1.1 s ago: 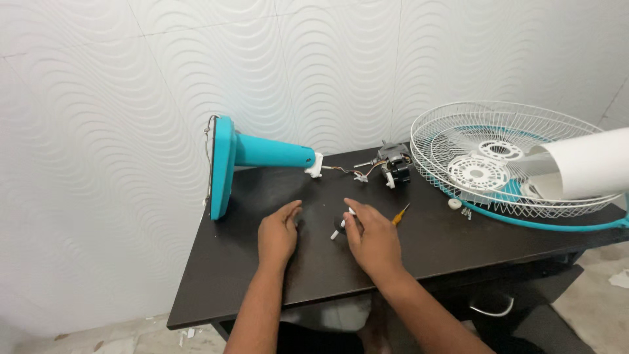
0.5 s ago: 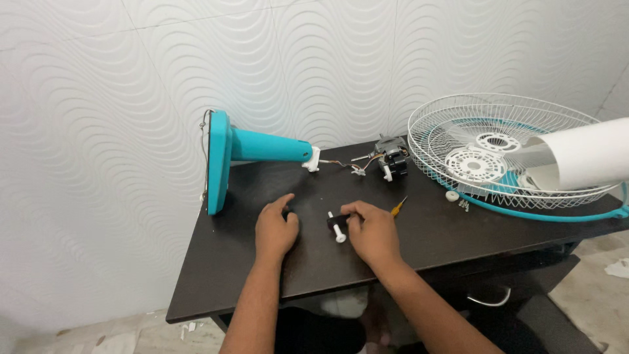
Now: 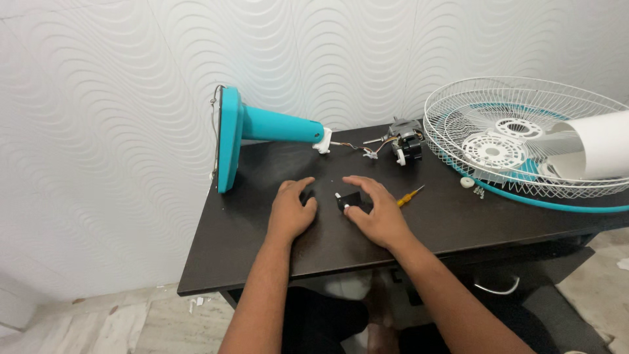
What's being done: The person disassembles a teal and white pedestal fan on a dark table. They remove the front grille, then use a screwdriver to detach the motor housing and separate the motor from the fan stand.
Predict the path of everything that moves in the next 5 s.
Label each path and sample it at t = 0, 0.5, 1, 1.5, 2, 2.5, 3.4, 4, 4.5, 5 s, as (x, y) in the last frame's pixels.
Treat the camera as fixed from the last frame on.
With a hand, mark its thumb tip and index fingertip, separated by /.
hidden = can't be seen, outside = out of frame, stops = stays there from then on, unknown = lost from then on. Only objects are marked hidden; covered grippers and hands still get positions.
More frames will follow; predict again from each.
black plastic part with white shaft: (347, 203) (337, 209) (336, 210) (343, 191) (336, 199) (332, 200) (328, 197) (332, 200) stops
left hand: (311, 202)/(310, 179) (312, 202)/(312, 179) (313, 186)/(315, 186) (335, 204)/(330, 194) (333, 213)/(330, 206) (329, 212)/(328, 205) (324, 208)/(327, 207) (321, 206)/(323, 203) (323, 207)/(324, 210) (320, 204)/(323, 201)
right hand: (350, 211)/(347, 180) (343, 222)/(336, 197) (347, 216)/(343, 204) (352, 203)/(359, 203) (350, 211)/(355, 206) (341, 215)/(345, 199) (350, 217)/(337, 174) (354, 216)/(341, 174) (369, 206)/(359, 179) (370, 204)/(359, 175)

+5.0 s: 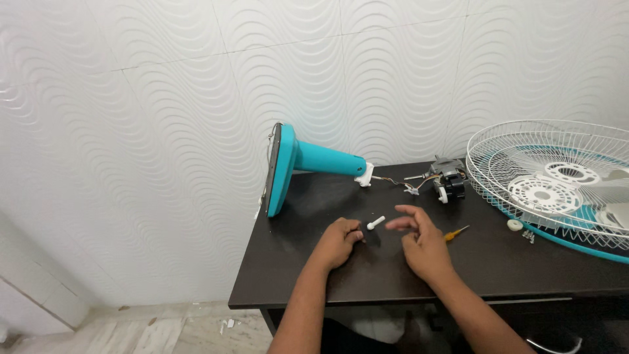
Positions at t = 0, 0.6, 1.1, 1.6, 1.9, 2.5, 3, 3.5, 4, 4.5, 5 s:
right hand: (409, 237)/(398, 207) (413, 236)/(402, 219) (406, 243)/(392, 215) (398, 244)/(399, 196) (415, 236)/(400, 210) (394, 243)/(386, 210) (397, 237)/(393, 213) (411, 238)/(400, 217) (395, 255)/(379, 206) (404, 240)/(386, 214) (401, 238)/(397, 202)

